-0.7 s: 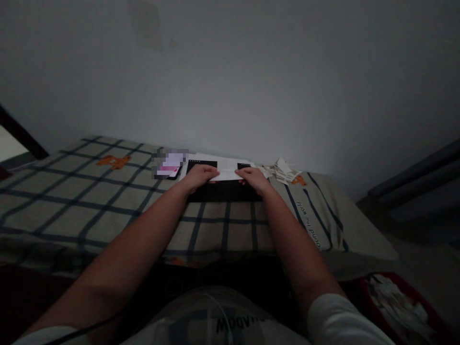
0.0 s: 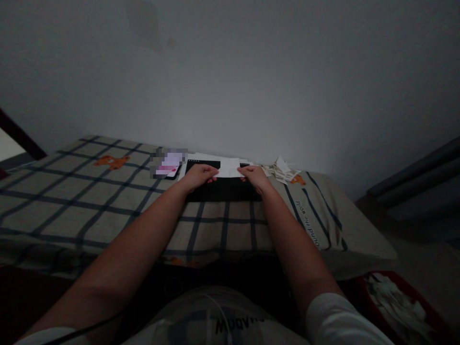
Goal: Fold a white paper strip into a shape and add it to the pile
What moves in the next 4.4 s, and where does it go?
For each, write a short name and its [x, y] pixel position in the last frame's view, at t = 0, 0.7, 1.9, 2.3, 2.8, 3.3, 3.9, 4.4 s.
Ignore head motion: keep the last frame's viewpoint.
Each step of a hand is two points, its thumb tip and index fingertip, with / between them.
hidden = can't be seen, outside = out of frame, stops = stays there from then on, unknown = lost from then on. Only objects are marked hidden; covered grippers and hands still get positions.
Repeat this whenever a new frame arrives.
white paper strip: [229, 169] [230, 167] [219, 172] [218, 172] [218, 172] [220, 180] [223, 183] [224, 184]
left hand: [219, 173]/[219, 174] [217, 170]/[215, 166] [218, 170]/[218, 170] [217, 170]/[214, 171] [211, 161]/[216, 164] [218, 177]/[223, 171] [221, 185]/[229, 173] [223, 185]/[229, 176]
right hand: [238, 169]/[239, 173] [239, 168]/[238, 170] [225, 183]/[225, 172] [228, 178]/[223, 176] [235, 176]/[228, 176] [231, 179]/[226, 174] [228, 176]/[229, 178] [229, 174]/[229, 176]

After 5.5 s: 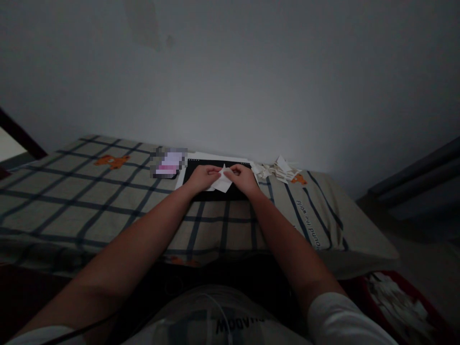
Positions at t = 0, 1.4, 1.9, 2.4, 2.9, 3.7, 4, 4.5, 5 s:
white paper strip: [223, 181] [223, 177] [224, 173] [225, 173] stops
left hand: [221, 176]/[224, 173] [218, 172]/[217, 166] [218, 172]/[219, 168] [220, 176]/[221, 172] [218, 173]/[213, 168] [219, 174]/[213, 167] [219, 173]/[215, 169] [218, 171]/[222, 168] [222, 174]/[222, 166]
right hand: [226, 173]/[228, 173] [230, 170]/[231, 168] [230, 172]/[233, 174] [233, 171]/[234, 172] [232, 170]/[231, 169] [235, 171]/[233, 165] [235, 171]/[233, 164] [232, 172]/[230, 167] [229, 171]/[232, 170]

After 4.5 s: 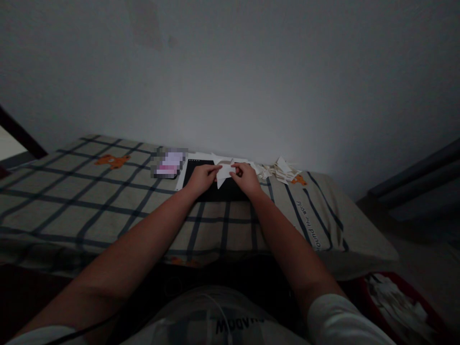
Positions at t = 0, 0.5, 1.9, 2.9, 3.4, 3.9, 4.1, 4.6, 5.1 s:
right hand: [232, 173]/[231, 167] [230, 172]/[232, 171] [226, 177]/[221, 176] [227, 172]/[228, 171] [227, 173]/[224, 171] [223, 178]/[221, 178] [223, 179]/[221, 178] [231, 168]/[235, 159] [225, 175]/[228, 164]

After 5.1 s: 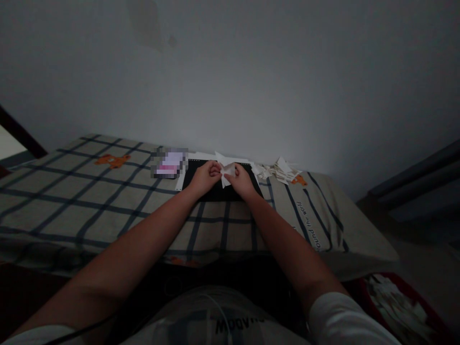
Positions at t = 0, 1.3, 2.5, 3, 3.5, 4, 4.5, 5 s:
white paper strip: [227, 172] [222, 171] [220, 181] [227, 182] [227, 184] [225, 184] stops
left hand: [222, 177]/[221, 170] [218, 172]/[213, 167] [223, 174]/[216, 159] [225, 172]/[220, 171] [225, 173]/[218, 176] [222, 173]/[219, 177] [222, 168]/[224, 171] [225, 173]/[223, 162]
right hand: [225, 175]/[228, 164] [226, 172]/[228, 162] [228, 169]/[226, 167] [230, 166]/[226, 169] [229, 168]/[226, 170] [226, 172]/[226, 172] stops

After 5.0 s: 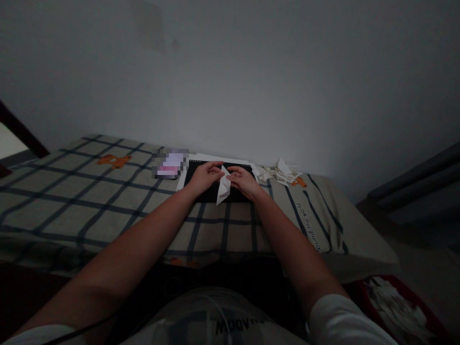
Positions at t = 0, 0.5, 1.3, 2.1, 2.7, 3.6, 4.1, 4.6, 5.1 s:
white paper strip: [224, 186] [223, 187] [221, 188] [225, 180] [226, 173] [224, 171] [226, 170] [223, 168] [223, 168]
left hand: [225, 174]/[224, 163] [226, 172]/[226, 172] [221, 168]/[221, 173] [226, 174]/[225, 176] [225, 173]/[226, 175] [227, 182]/[230, 182] [223, 169]/[227, 174] [224, 171]/[223, 174] [223, 170]/[221, 173]

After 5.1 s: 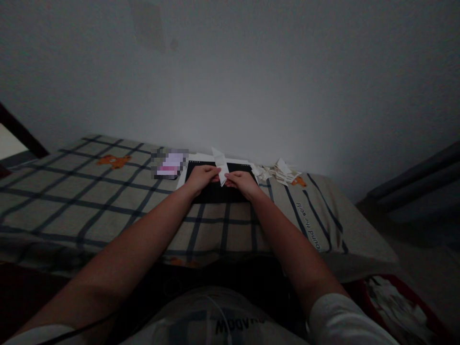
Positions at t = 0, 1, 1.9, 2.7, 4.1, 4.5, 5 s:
white paper strip: [222, 168] [220, 166] [224, 183] [224, 180] [221, 180] [220, 178] [222, 173]
left hand: [222, 170]/[221, 172] [220, 166]/[219, 169] [227, 179]/[225, 182] [226, 173]/[222, 176] [225, 177]/[220, 174] [223, 174]/[221, 169] [222, 173]/[219, 166]
right hand: [225, 175]/[225, 178] [221, 184]/[222, 178] [229, 172]/[230, 174] [227, 175]/[229, 175] [230, 172]/[233, 175] [229, 172]/[228, 173] [227, 175]/[229, 177]

